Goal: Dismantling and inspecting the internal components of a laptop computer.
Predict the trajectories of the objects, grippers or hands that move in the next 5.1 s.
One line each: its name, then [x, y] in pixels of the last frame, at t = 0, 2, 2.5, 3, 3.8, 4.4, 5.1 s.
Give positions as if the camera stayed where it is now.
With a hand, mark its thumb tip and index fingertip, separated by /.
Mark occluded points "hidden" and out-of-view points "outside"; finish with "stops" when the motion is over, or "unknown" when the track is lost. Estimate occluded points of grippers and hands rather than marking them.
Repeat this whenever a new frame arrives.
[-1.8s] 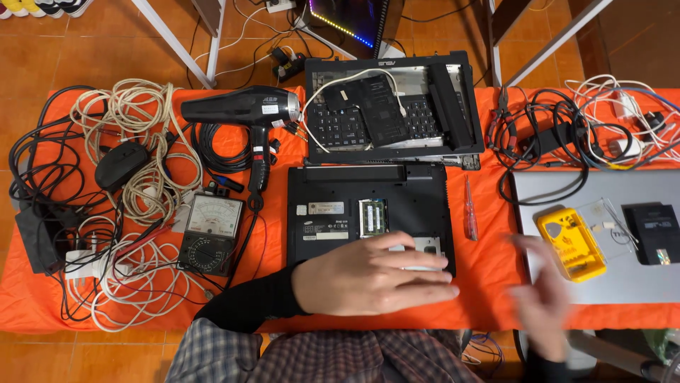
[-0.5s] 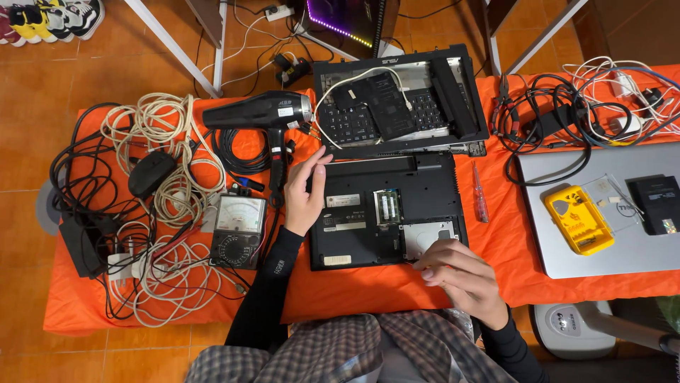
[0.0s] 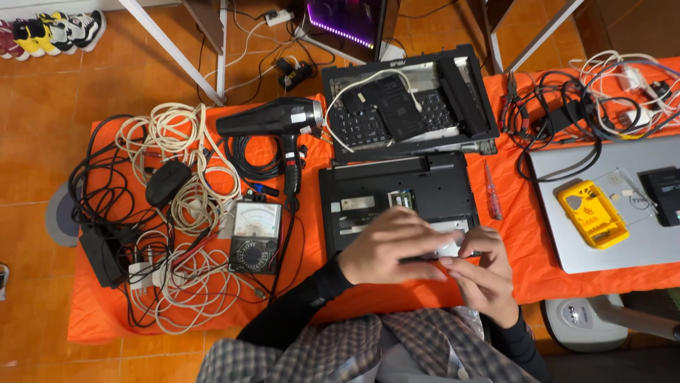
long screwdriver with yellow and red handle: [444, 262] [488, 260] hidden hidden [470, 271] [440, 262] [434, 265]
left hand: [440, 267]/[449, 229] [488, 278]/[497, 258] [488, 284]/[500, 266] [481, 283]/[494, 264] [440, 263]/[450, 224] [335, 172]/[332, 156] [330, 171]/[327, 154]

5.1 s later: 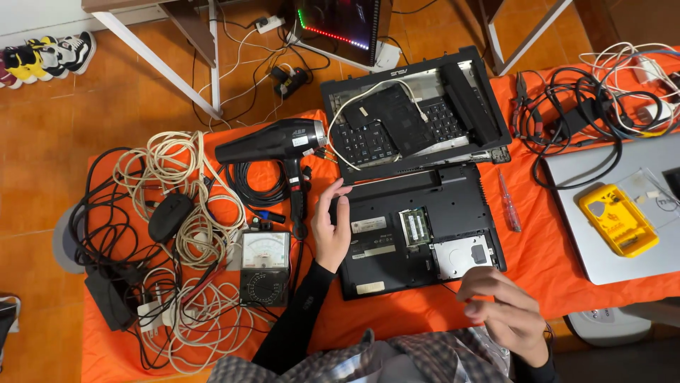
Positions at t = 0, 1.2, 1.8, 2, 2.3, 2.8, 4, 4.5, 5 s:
left hand: [345, 199]/[341, 182] [353, 186]/[355, 181] [337, 190]/[341, 186] [337, 189]/[342, 186] [339, 190]/[342, 185] [346, 188]/[347, 182] [362, 184]/[361, 179] stops
right hand: [465, 311]/[470, 305] [485, 298]/[483, 289] [495, 308]/[490, 300] [498, 306]/[494, 297] [506, 302]/[503, 298] [507, 297]/[504, 298] [490, 314]/[485, 311] [514, 317]/[491, 319] [525, 323]/[510, 320]

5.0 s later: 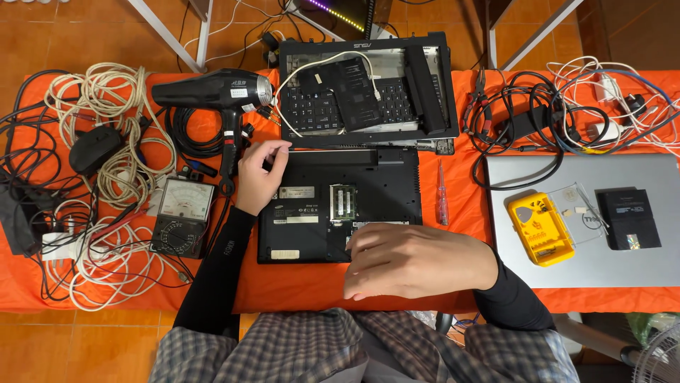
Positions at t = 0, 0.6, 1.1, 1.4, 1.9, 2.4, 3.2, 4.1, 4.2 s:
left hand: [286, 149]/[288, 144] [286, 149]/[287, 144] [285, 150]/[287, 145] [285, 150]/[287, 145] [285, 150]/[288, 145] [285, 149]/[287, 144] [283, 153]/[286, 147] [272, 154]/[274, 145] [260, 158]/[260, 148]
right hand: [366, 301]/[350, 294] [378, 286]/[339, 289] [377, 285]/[345, 283] [382, 285]/[344, 297] [379, 282]/[346, 281] [371, 291]/[353, 281] [381, 271]/[336, 261] [377, 277]/[339, 267] [378, 277]/[340, 267]

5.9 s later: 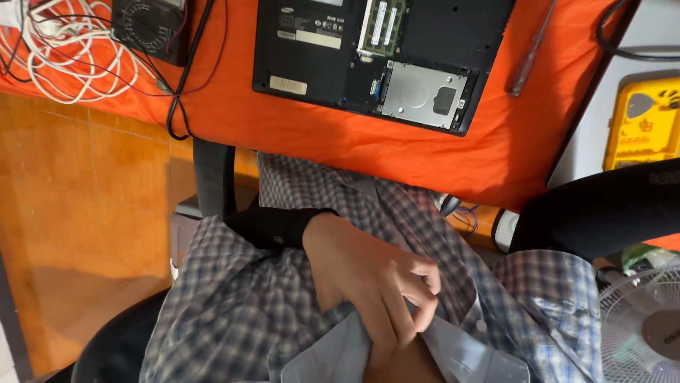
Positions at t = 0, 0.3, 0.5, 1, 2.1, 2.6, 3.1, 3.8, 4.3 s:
left hand: [351, 328]/[368, 357] [333, 323]/[391, 338] [362, 328]/[411, 343] [373, 278]/[443, 277] [409, 160]/[412, 108] [412, 157]/[416, 107] [425, 158]/[431, 106] [417, 161]/[438, 100] [419, 165]/[434, 99]

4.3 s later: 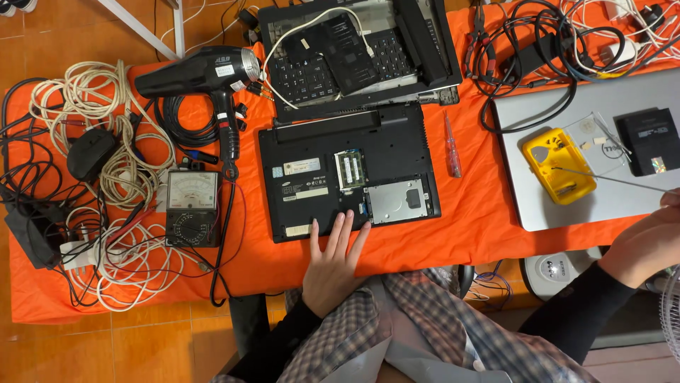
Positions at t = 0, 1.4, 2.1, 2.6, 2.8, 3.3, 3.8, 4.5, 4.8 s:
long screwdriver with yellow and red handle: [643, 186] [525, 152] [454, 164] [441, 167] [442, 168] [440, 168] [441, 168] [439, 168] [435, 167]
left hand: [378, 277]/[365, 224] [355, 244]/[367, 219] [354, 242]/[369, 217] [351, 244]/[373, 220] [357, 249]/[373, 222] [370, 263]/[374, 224] stops
right hand: outside/[669, 211] [584, 151]/[569, 138] [484, 160]/[471, 154] [477, 163]/[468, 156] [478, 163]/[470, 155] [474, 163]/[465, 156] [476, 163]/[467, 156] [473, 163]/[461, 158] [468, 161]/[457, 156]

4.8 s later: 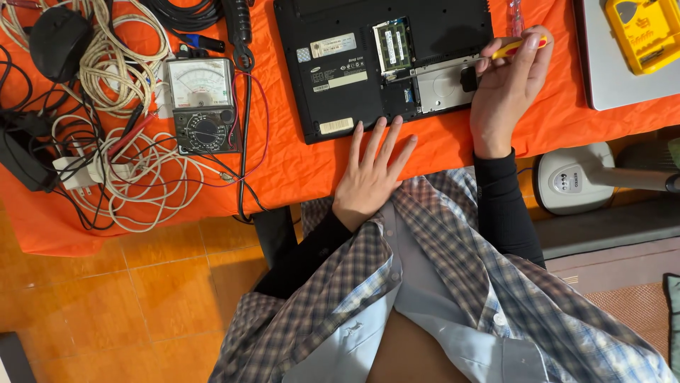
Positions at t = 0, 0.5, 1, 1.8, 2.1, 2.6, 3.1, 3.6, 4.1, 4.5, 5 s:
long screwdriver with yellow and red handle: [491, 56] [487, 55] [488, 58] [485, 58] [498, 54] [527, 47] [532, 50] [531, 51] [530, 50] [519, 61] [484, 77]
right hand: [537, 41]/[520, 39] [535, 39]/[524, 32] [533, 43]/[520, 37] [533, 46]/[518, 41] [550, 48]/[535, 42] [581, 50]/[569, 37] [587, 56]/[573, 45] [584, 57]/[573, 44] [582, 55]/[567, 44] [570, 63]/[558, 52] [532, 71]/[520, 63]

